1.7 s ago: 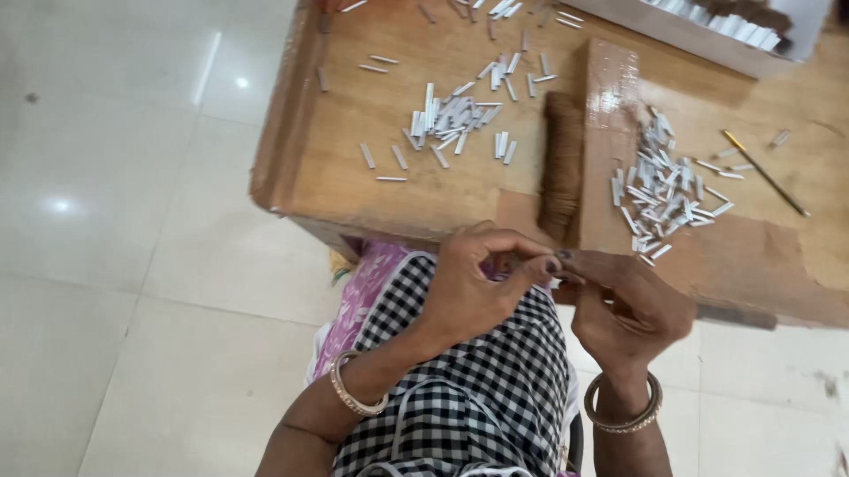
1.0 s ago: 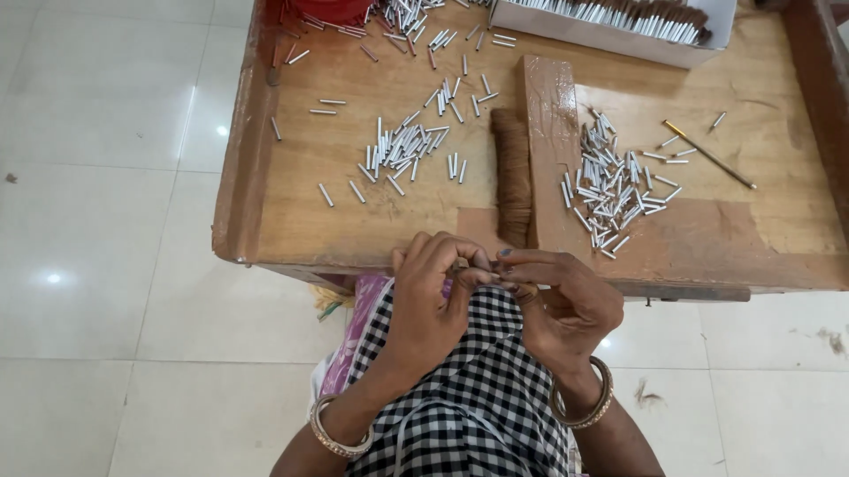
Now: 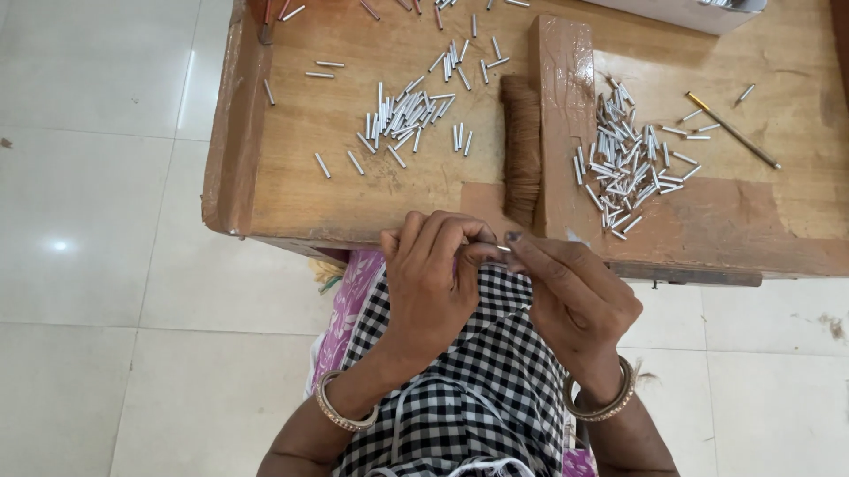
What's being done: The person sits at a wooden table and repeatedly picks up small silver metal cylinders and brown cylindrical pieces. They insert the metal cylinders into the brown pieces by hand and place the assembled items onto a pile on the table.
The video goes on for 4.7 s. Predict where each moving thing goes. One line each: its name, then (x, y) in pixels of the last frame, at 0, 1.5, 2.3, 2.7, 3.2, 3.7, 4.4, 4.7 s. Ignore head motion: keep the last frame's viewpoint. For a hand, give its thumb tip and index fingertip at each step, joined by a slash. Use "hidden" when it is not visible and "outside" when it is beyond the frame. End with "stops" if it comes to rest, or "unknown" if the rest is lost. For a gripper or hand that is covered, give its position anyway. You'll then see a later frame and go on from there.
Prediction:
small silver metal tube: (503, 249) (516, 269) (550, 182) (568, 137) stops
small silver metal tube: (322, 166) (322, 166) (322, 166) (322, 166) (322, 166) (394, 204) (505, 264) (507, 258)
tuft of brown bristles: hidden hidden hidden (547, 226) (530, 247) (518, 246) (512, 256) (523, 260)
left hand: (479, 244)/(481, 240) (497, 256)/(496, 264) (516, 214)/(515, 187) (536, 223)/(534, 212) (515, 243)/(527, 238) (385, 187)/(388, 172) (481, 259)/(489, 253) (475, 255)/(490, 247)
right hand: (535, 256)/(520, 228) (550, 265)/(538, 260) (529, 210)/(532, 203) (548, 230)/(558, 226) (572, 234)/(560, 228) (547, 242)/(530, 234) (539, 266)/(533, 261) (550, 258)/(536, 254)

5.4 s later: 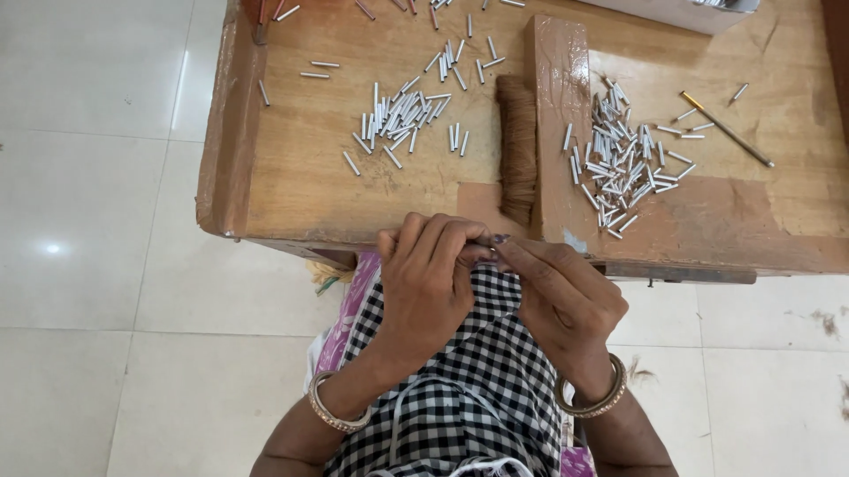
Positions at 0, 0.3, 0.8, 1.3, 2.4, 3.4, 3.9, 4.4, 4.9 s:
small silver metal tube: (352, 163) (352, 163) (352, 163) (352, 163) (352, 163) (502, 262) (504, 257) (500, 253) (536, 229)
left hand: (464, 250)/(476, 236) (477, 246)/(481, 240) (510, 259)/(492, 191) (512, 217)/(510, 193) (505, 260)/(502, 252) (486, 258)/(487, 256) (476, 251)/(483, 247) (469, 250)/(480, 241) (494, 243)/(491, 218)
right hand: (528, 259)/(509, 238) (539, 247)/(528, 251) (530, 216)/(536, 204) (524, 213)/(529, 204) (543, 247)/(530, 239) (529, 262)/(527, 257) (530, 262)/(525, 242) (533, 265)/(518, 239) (582, 235)/(566, 228)

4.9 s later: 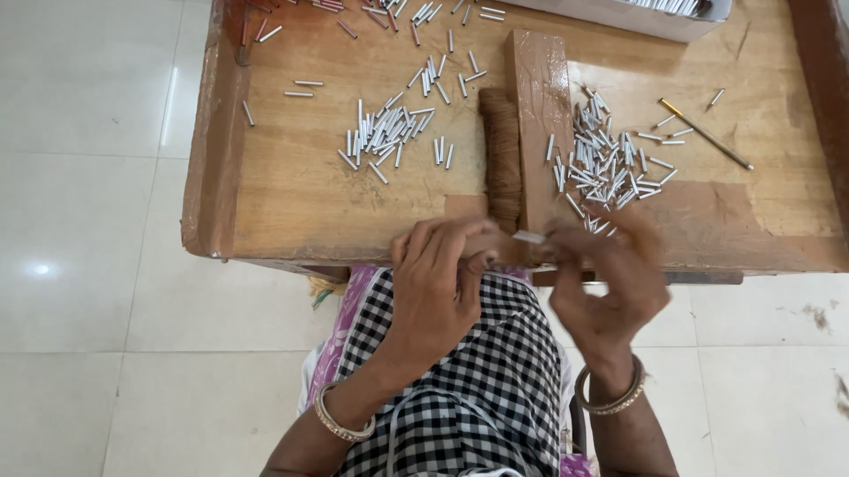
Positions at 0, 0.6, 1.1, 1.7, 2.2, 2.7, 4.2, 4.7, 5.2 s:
tuft of brown bristles: hidden hidden (524, 251) (522, 250) hidden hidden (532, 254) (520, 266) (508, 258)
left hand: (488, 252)/(485, 227) (500, 240)/(503, 203) (505, 231)/(508, 198) (510, 250)/(513, 238) (473, 195)/(487, 149) (483, 197)/(495, 151) (522, 253)/(517, 242) (508, 268)/(515, 265) (395, 193)/(398, 188)
right hand: (573, 242)/(558, 235) (517, 230)/(518, 220) (547, 251)/(549, 248) (546, 246)/(536, 235) (516, 245)/(523, 215) (512, 236)/(518, 213) (544, 253)/(555, 249) (561, 247)/(548, 251) (541, 253)/(525, 248)

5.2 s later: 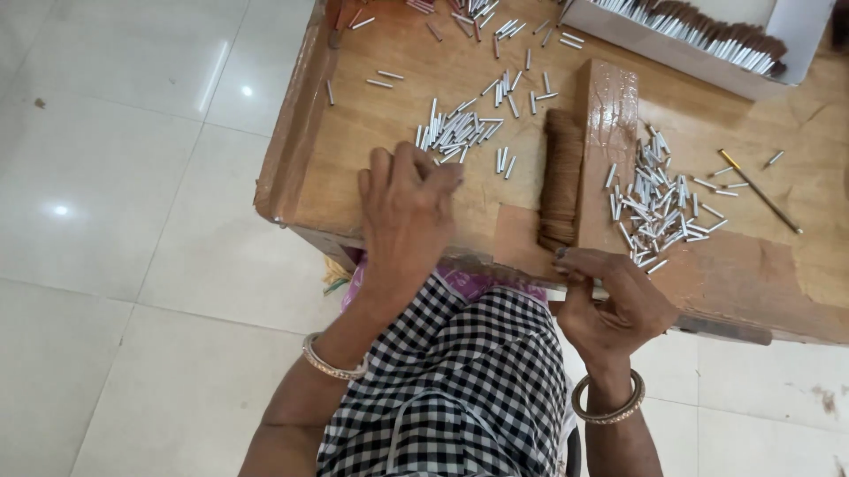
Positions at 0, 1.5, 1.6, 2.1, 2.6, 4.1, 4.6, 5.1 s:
small silver metal tube: hidden (549, 271) (549, 271) (540, 259) (536, 260) (551, 277) (552, 285) (557, 286)
left hand: (453, 182)/(457, 178) (524, 258)/(525, 244) (524, 260)/(523, 246) (506, 256)/(516, 247) (513, 252)/(513, 248) (520, 269)/(533, 269) (524, 278)/(535, 278) (529, 281)/(539, 279)
right hand: (590, 263)/(577, 255) (579, 267)/(571, 267) (576, 266)/(569, 266) (569, 267)/(558, 249) (564, 267)/(550, 247) (569, 279)/(562, 269) (573, 289)/(568, 285) (578, 289)/(571, 286)

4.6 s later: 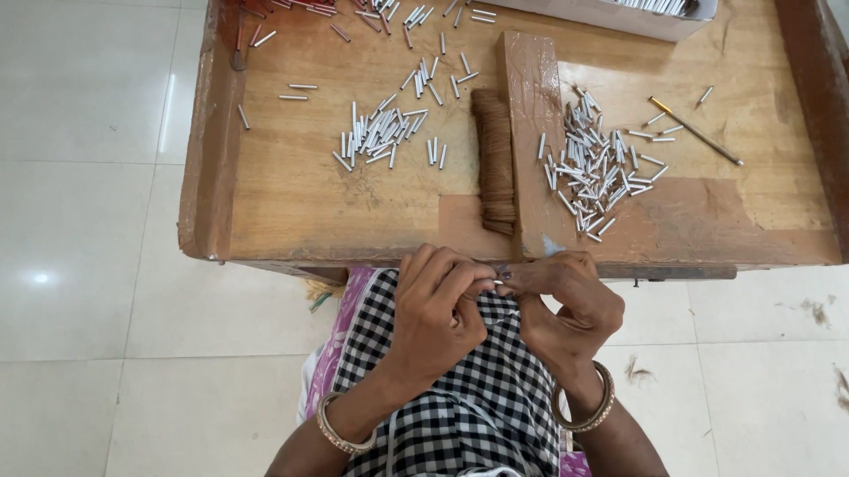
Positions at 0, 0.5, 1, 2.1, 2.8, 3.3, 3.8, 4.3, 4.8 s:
small silver metal tube: (342, 162) (342, 162) (342, 162) (342, 162) (342, 162) (373, 197) (490, 272) (483, 260) (481, 258)
tuft of brown bristles: hidden hidden hidden (513, 250) (500, 258) (478, 263) (497, 263) (496, 262) hidden
left hand: (474, 277)/(483, 276) (482, 278)/(491, 275) (489, 257)/(481, 200) (504, 247)/(500, 243) (480, 255)/(480, 247) (375, 203)/(365, 185) (474, 266)/(476, 261) (453, 257)/(463, 248) (459, 251)/(461, 251)
right hand: (526, 279)/(517, 277) (532, 277)/(521, 277) (507, 227)/(511, 221) (521, 258)/(527, 234) (530, 253)/(518, 249) (509, 269)/(488, 261) (524, 262)/(515, 260) (511, 263)/(504, 247) (509, 258)/(495, 242)

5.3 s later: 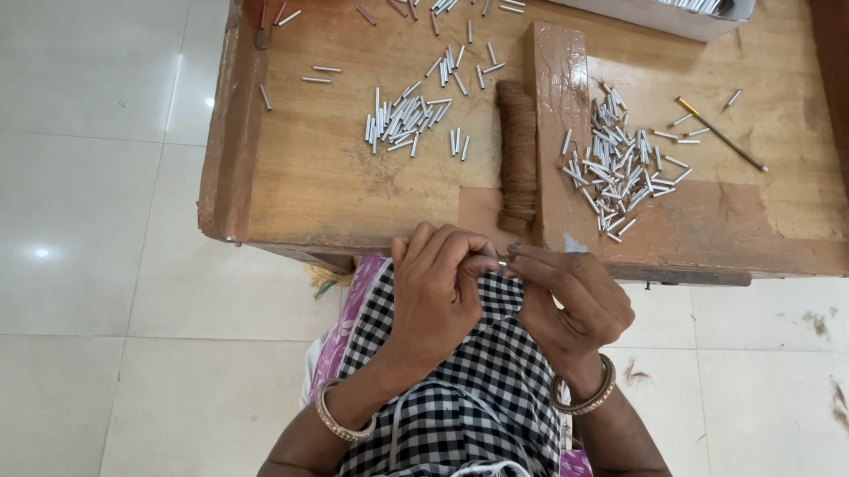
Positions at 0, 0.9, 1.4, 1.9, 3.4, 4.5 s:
small silver metal tube: (458, 140) (458, 140) (458, 140) (458, 140) (531, 262) (509, 251)
tuft of brown bristles: hidden hidden (541, 247) (535, 255) (535, 258) (521, 253)
left hand: (480, 253)/(484, 257) (514, 229)/(519, 195) (531, 233)/(533, 208) (526, 251)/(530, 245) (514, 254)/(511, 258) (485, 247)/(486, 244)
right hand: (537, 251)/(523, 255) (530, 221)/(536, 208) (555, 252)/(568, 248) (572, 247)/(559, 244) (546, 258)/(550, 258) (531, 253)/(529, 226)

